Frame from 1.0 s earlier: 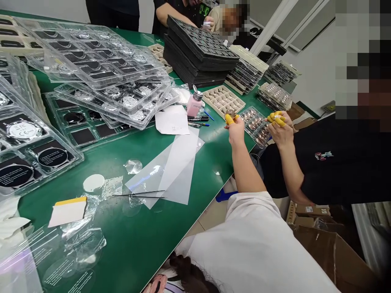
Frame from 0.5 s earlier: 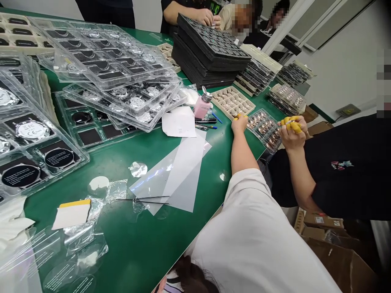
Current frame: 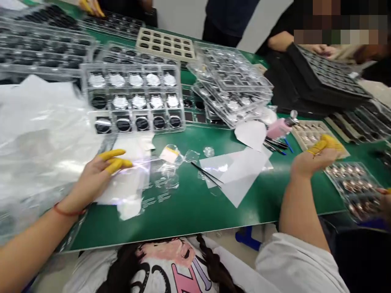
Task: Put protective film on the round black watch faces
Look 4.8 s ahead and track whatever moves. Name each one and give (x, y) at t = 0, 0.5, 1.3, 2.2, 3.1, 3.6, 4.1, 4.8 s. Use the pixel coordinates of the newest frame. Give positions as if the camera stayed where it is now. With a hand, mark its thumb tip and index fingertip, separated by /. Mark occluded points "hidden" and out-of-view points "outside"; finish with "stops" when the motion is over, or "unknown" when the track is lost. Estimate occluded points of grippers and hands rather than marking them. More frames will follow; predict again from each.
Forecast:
round black-faced watch: (139, 102) (139, 102) (141, 165) (130, 173) (120, 174) (132, 171) (129, 165) (105, 155)
small white wiping cloth: (145, 144) (145, 144) hidden (147, 136) (136, 156) (127, 172) (149, 157) (153, 146)
clear sheet of printed protective films: (154, 191) (154, 191) (154, 191) (154, 191) (154, 191) (154, 191) (154, 191) (140, 183)
left hand: (124, 160)/(123, 153) (129, 170)/(134, 161) (128, 176)/(133, 155) (126, 188)/(129, 165) (128, 186)/(129, 165) (128, 185)/(128, 162) (123, 180)/(121, 158) (106, 169)/(92, 147)

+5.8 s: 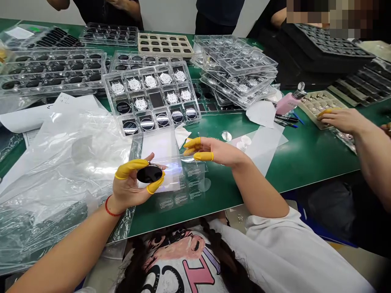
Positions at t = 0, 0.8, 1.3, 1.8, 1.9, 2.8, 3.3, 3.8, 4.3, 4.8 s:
round black-faced watch: (149, 173) (145, 149) (149, 153) (160, 158) (167, 164) (172, 169) stops
clear sheet of printed protective films: (178, 181) (180, 171) (178, 171) (176, 187) (182, 191) stops
round clear film with white text: hidden hidden hidden (190, 155) (182, 161) (169, 170) stops
left hand: (163, 178)/(145, 166) (157, 157)/(141, 141) (161, 164)/(147, 145) (171, 167)/(159, 150) (175, 172)/(166, 155) (179, 179)/(172, 160) stops
right hand: (190, 158)/(185, 148) (188, 153)/(183, 136) (186, 149)/(186, 140) (190, 148)/(194, 151) (184, 152)/(190, 156) (168, 164)/(176, 165) (168, 163)/(176, 165) (169, 163)/(176, 164) (169, 163)/(176, 164) (173, 163)/(176, 164)

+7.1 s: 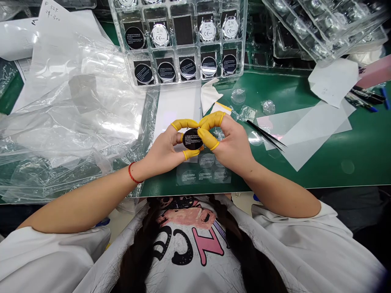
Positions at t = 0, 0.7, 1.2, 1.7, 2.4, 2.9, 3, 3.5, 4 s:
round black-faced watch: (192, 139) (192, 139) (191, 132) (192, 133) stops
white scraper card with yellow edge: (221, 110) (221, 110) (221, 111) (194, 132) (193, 131) (196, 145) (201, 133) (191, 149) (197, 143)
round clear film with white text: (192, 139) (192, 139) (191, 132) (192, 133) stops
right hand: (199, 131)/(203, 134) (199, 132)/(202, 136) (215, 120)/(222, 106) (195, 135)/(193, 131) (202, 130)/(193, 128) (204, 144)/(197, 143) (206, 138)/(199, 134) (202, 148)/(191, 148) (211, 141)/(196, 142)

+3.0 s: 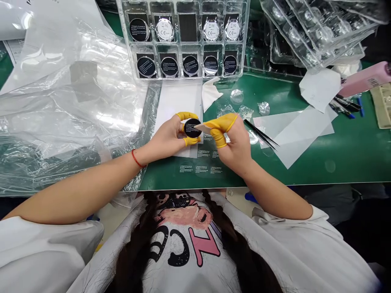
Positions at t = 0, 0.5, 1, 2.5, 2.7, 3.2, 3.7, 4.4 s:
round black-faced watch: (192, 128) (194, 128) (195, 129) (188, 28) stops
round black-faced watch: (211, 30) (211, 30) (211, 30) (212, 33) (214, 27) (194, 127) (187, 129) (187, 126)
small white wiping cloth: (210, 94) (210, 94) (210, 94) (210, 94) (210, 94) (210, 94) (210, 94) (189, 122)
white scraper card with yellow edge: (203, 127) (192, 143) (198, 138) (232, 113) stops
round clear film with white text: (192, 128) (194, 128) (195, 129) (188, 28) stops
left hand: (201, 142)/(197, 120) (199, 146)/(197, 121) (200, 143)/(198, 121) (195, 132)/(197, 117) (193, 126)/(195, 114) (201, 138)/(195, 106) (198, 141)/(194, 114) (197, 140)/(192, 118)
right hand: (208, 132)/(201, 128) (203, 142)/(193, 142) (212, 136)/(197, 137) (198, 30)/(211, 26) (200, 30)/(212, 30) (193, 124)/(190, 120) (203, 115)/(199, 116) (192, 126)/(189, 129)

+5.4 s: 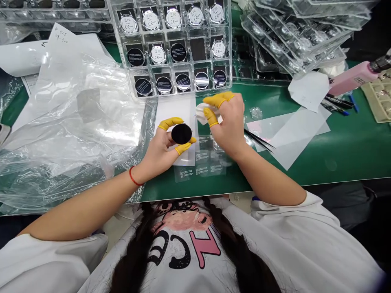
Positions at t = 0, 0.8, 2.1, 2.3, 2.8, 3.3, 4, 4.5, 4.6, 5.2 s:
round black-faced watch: (181, 133) (176, 129) (190, 140) (189, 140) (188, 138) stops
white scraper card with yellow edge: (224, 123) (224, 123) (224, 123) (224, 123) (224, 123) (210, 119) (194, 124) (189, 145) (188, 148) (224, 118)
round clear film with white text: hidden (202, 136) (190, 141) (189, 140) (188, 138) stops
left hand: (192, 145)/(181, 124) (189, 142)/(176, 120) (196, 152)/(193, 130) (196, 153)/(193, 130) (197, 150)/(191, 130) (196, 149)/(190, 129) (198, 151)/(192, 131) (198, 151)/(192, 130) (197, 151)/(192, 129) (198, 148)/(190, 129)
right hand: (204, 113)/(200, 109) (207, 129)/(207, 129) (195, 135)/(195, 135) (194, 134)/(196, 135) (212, 124)/(213, 117) (211, 123)/(212, 124) (196, 127)/(196, 128) (198, 142)/(188, 143) (197, 146)/(188, 148) (223, 118)/(223, 111)

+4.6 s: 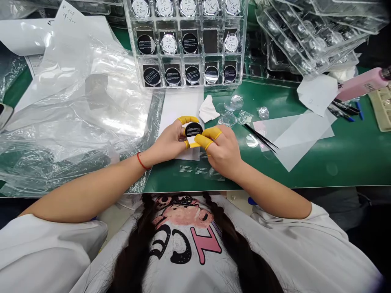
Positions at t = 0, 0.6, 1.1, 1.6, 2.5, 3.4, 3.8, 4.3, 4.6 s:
round black-faced watch: (194, 131) (194, 131) (214, 42) (210, 42) stops
round black-faced watch: (168, 44) (168, 44) (168, 44) (166, 44) (194, 130) (187, 133) (187, 128) (186, 122) (185, 120)
small white wiping cloth: (208, 109) (208, 109) (208, 109) (208, 109) (208, 109) (184, 132) (182, 134) (219, 103) (218, 102)
white scraper card with yellow edge: (194, 142) (232, 114) (232, 118) (232, 118) (232, 118) (232, 118) (232, 118) hidden hidden
round clear film with white text: (194, 131) (194, 131) (214, 42) (210, 42) stops
left hand: (203, 146)/(199, 123) (204, 143)/(197, 123) (198, 137)/(191, 114) (196, 139)/(198, 124) (205, 145)/(202, 116) (195, 144)/(191, 128) (196, 140)/(190, 117) (199, 133)/(187, 113) (196, 131)/(185, 111)
right hand: (204, 140)/(193, 142) (231, 114)/(231, 107) (207, 51)/(208, 33) (172, 49)/(164, 38) (196, 130)/(195, 131) (185, 136)/(181, 137) (187, 135)/(180, 137) (218, 100)/(215, 101) (221, 101)/(218, 99)

